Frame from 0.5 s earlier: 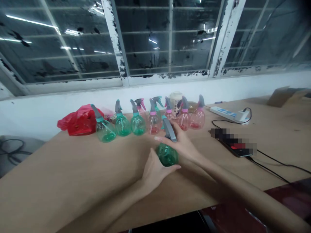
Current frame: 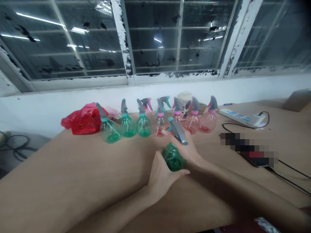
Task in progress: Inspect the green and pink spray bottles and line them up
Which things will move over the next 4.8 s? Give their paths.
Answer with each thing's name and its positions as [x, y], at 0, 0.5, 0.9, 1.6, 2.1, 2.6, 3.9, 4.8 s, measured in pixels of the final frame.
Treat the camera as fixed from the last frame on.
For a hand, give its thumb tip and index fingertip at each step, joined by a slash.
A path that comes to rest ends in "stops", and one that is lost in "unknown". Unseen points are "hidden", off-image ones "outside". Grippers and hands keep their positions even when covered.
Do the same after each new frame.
green spray bottle: [174, 152] [165, 145] [167, 146] [168, 149] [169, 149] [169, 151] stops
left hand: [187, 172]/[166, 151] [175, 159]/[162, 146] [172, 157]/[163, 138] [173, 159]/[165, 141] [174, 161]/[167, 142] [175, 161]/[167, 143] [177, 165]/[167, 144] [178, 167]/[167, 143]
right hand: [165, 135]/[168, 133] [157, 128]/[159, 131] [158, 130]/[157, 124] [158, 132]/[160, 131] [159, 134]/[159, 129] [160, 135]/[157, 125] [160, 136]/[159, 124] [161, 134]/[164, 137]

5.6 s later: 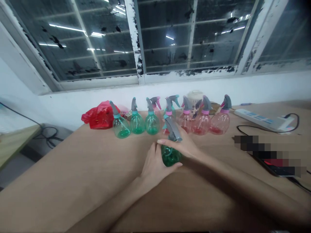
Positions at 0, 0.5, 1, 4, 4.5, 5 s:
green spray bottle: [171, 148] [124, 137] [97, 130] [105, 126] stops
green spray bottle: [121, 124] [121, 124] [118, 126] [180, 153] stops
right hand: [160, 142]/[163, 125] [150, 155]/[152, 137] [111, 126]/[120, 114] [170, 137]/[172, 136] [172, 140]/[171, 130] [172, 140]/[171, 132]

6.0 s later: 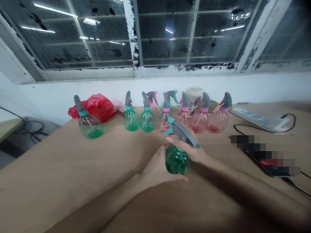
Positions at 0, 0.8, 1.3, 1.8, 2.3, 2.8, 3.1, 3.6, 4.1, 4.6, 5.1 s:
green spray bottle: [177, 153] [178, 154] [178, 153] [177, 153] [178, 154] [178, 153] [178, 153] [178, 154] [178, 153] [160, 152] [109, 128]
left hand: [188, 182]/[178, 140] [188, 183]/[177, 141] [188, 183]/[178, 141] [187, 183]/[177, 143] [188, 182]/[176, 143] [188, 183]/[179, 143] [188, 182]/[179, 143] [188, 183]/[177, 139] [187, 180]/[175, 143] [166, 166]/[154, 144] [115, 132]/[103, 121]
right hand: [169, 140]/[167, 130] [170, 138]/[168, 135] [169, 139]/[167, 132] [170, 140]/[168, 129] [170, 138]/[169, 138] [170, 140]/[167, 131] [170, 141]/[166, 131] [170, 138]/[169, 139] [170, 137]/[168, 133] [157, 153]/[162, 128] [154, 162]/[156, 155]

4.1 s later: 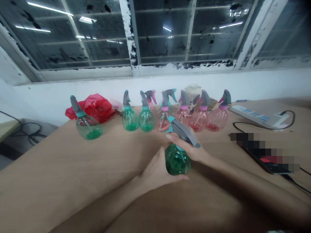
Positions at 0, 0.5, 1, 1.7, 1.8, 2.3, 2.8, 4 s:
green spray bottle: [178, 153] [159, 151] [108, 128] [108, 121] stops
green spray bottle: [129, 116] [129, 116] [129, 116] [129, 116] [129, 116] [129, 116] [129, 117] [180, 152]
left hand: [187, 180]/[174, 142] [166, 166]/[153, 143] [114, 133]/[101, 122] [123, 122]/[113, 112] [129, 119]/[122, 110] [133, 117]/[123, 109] [136, 119]/[124, 110] [188, 170]/[172, 140]
right hand: [169, 137]/[167, 132] [156, 153]/[161, 128] [154, 162]/[156, 155] [153, 163]/[155, 160] [153, 163]/[155, 160] [153, 163]/[155, 160] [153, 163]/[155, 160] [170, 135]/[168, 128]

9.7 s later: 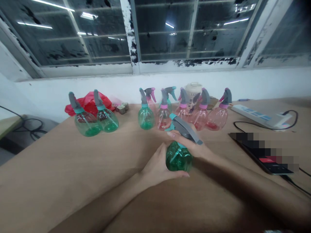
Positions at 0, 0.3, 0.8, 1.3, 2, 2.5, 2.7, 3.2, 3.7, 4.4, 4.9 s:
green spray bottle: [178, 151] [178, 150] [179, 151] [178, 153] [124, 130] [123, 117] stops
green spray bottle: [146, 115] [146, 115] [146, 115] [146, 115] [146, 115] [146, 115] [146, 115] [148, 113] [161, 149] [175, 142] [175, 144]
left hand: [189, 178]/[178, 140] [188, 175]/[177, 140] [189, 177]/[176, 141] [188, 175]/[172, 139] [130, 136]/[116, 124] [128, 123]/[118, 112] [131, 122]/[121, 111] [152, 113]/[141, 107] [162, 150]/[149, 138] [184, 156]/[169, 136] [189, 162]/[172, 138]
right hand: [171, 134]/[169, 130] [171, 135]/[167, 125] [170, 134]/[170, 130] [169, 134]/[170, 130] [154, 162]/[156, 144] [153, 165]/[155, 152] [153, 163]/[155, 151] [155, 158]/[158, 151] [157, 149]/[163, 128] [162, 132]/[170, 121] [168, 130]/[175, 131]

